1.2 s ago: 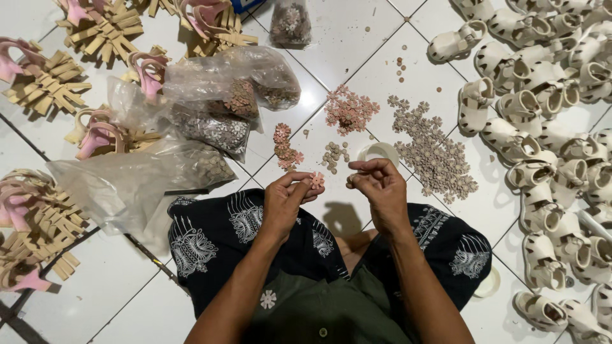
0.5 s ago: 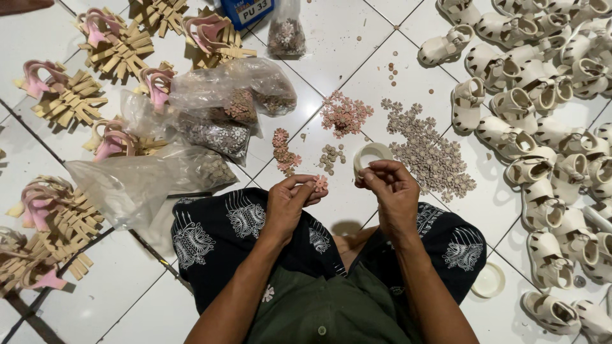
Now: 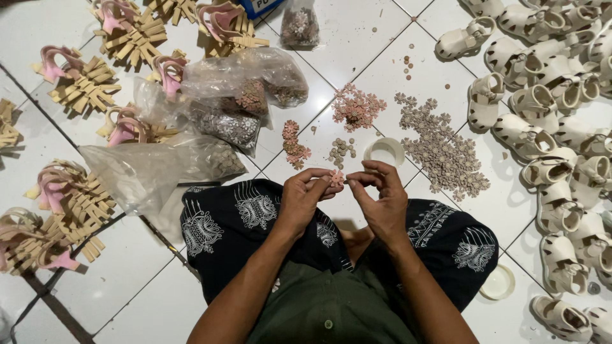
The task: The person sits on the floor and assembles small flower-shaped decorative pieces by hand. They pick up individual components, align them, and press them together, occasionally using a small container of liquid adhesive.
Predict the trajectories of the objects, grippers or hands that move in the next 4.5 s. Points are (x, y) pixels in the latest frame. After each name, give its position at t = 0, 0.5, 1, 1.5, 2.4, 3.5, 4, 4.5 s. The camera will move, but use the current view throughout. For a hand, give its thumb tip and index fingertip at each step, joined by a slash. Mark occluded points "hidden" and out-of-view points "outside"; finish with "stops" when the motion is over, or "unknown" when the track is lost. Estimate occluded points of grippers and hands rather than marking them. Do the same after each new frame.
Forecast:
small pink flower cutout: (336, 178) (339, 181) (342, 185) (345, 187) (346, 195) stops
tiny beige flower-center disc: (347, 179) (340, 179) (343, 184) (346, 187) hidden (343, 194) hidden hidden
left hand: (327, 178)/(334, 174) (333, 181)/(339, 177) (331, 182)/(341, 183) (333, 182)/(342, 185) (341, 192)/(346, 191) (330, 181)/(345, 192) (345, 195)/(348, 196) (342, 194)/(347, 194)

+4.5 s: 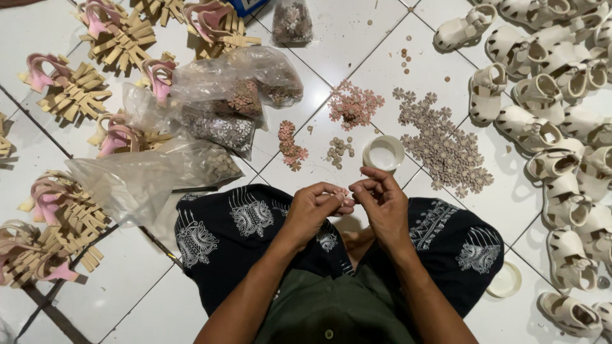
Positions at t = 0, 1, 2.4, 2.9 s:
left hand: (341, 195)/(346, 195) (332, 186)/(328, 176) (293, 155)/(311, 157) (311, 166)/(315, 149)
right hand: (358, 189)/(362, 172) (377, 125)/(386, 112) (335, 176)/(325, 142) (389, 179)/(354, 138)

